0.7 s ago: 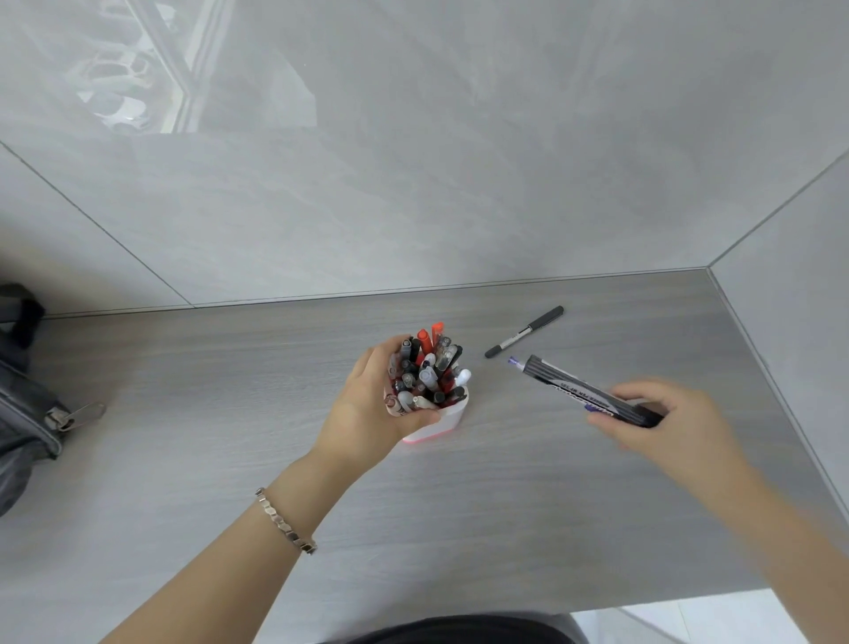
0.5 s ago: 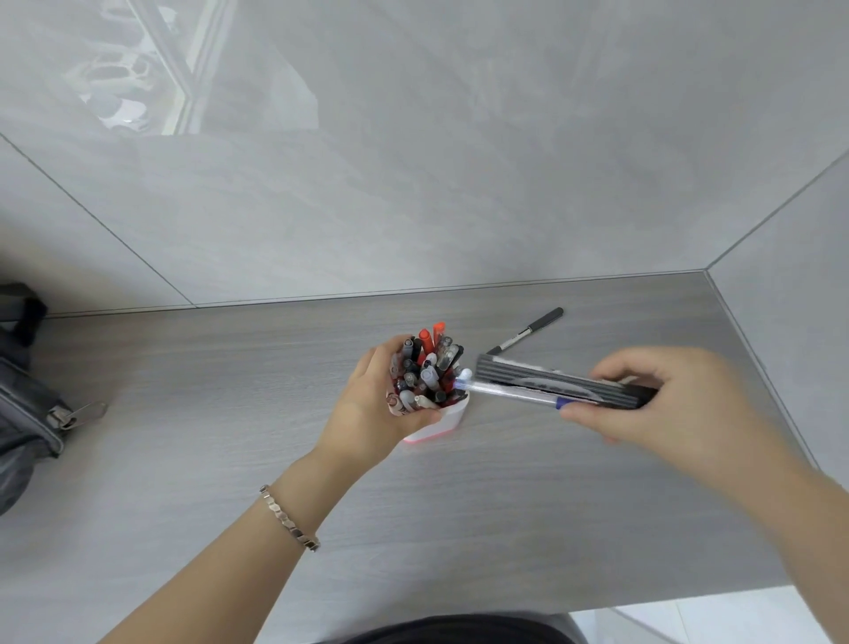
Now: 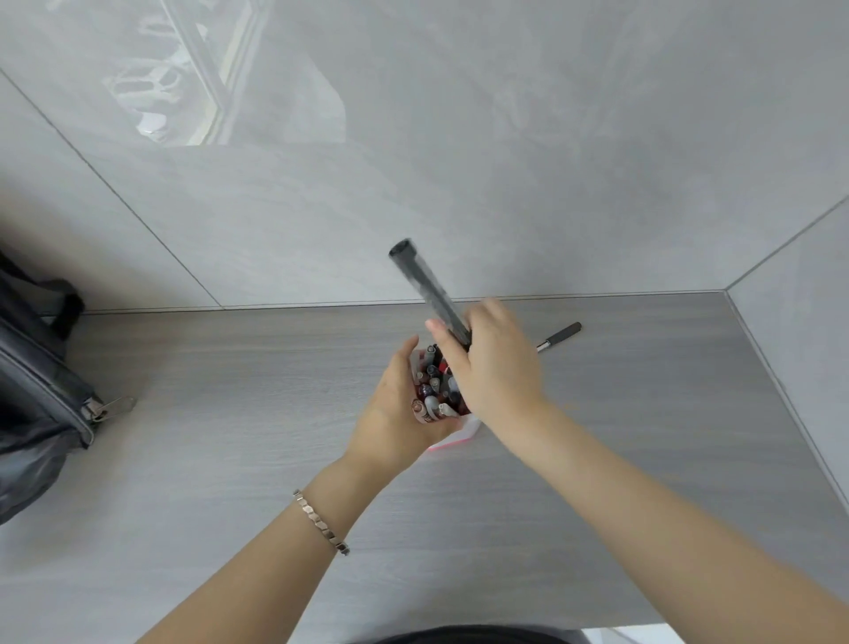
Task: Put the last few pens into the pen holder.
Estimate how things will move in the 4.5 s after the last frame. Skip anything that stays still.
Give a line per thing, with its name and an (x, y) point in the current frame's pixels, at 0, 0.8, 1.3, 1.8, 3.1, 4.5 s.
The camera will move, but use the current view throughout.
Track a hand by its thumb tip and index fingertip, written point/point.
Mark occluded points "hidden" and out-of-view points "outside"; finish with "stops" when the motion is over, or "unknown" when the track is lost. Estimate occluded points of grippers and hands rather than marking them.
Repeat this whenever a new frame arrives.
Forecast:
white and pink pen holder: (444, 406) (458, 413) (455, 417) (441, 402) (442, 383) (365, 365)
bunch of black and blue pens: (435, 297) (567, 414) (507, 399) (478, 370) (477, 378) (388, 353)
left hand: (473, 425)/(427, 336) (475, 380)/(479, 352) (469, 359)/(490, 354) (447, 415)/(428, 334) (460, 417)/(407, 337) (374, 386)/(342, 332)
right hand: (428, 320)/(459, 353) (570, 426)/(573, 427) (502, 392)/(513, 383) (467, 375)/(470, 344) (566, 332)/(563, 325) (488, 376)/(478, 357)

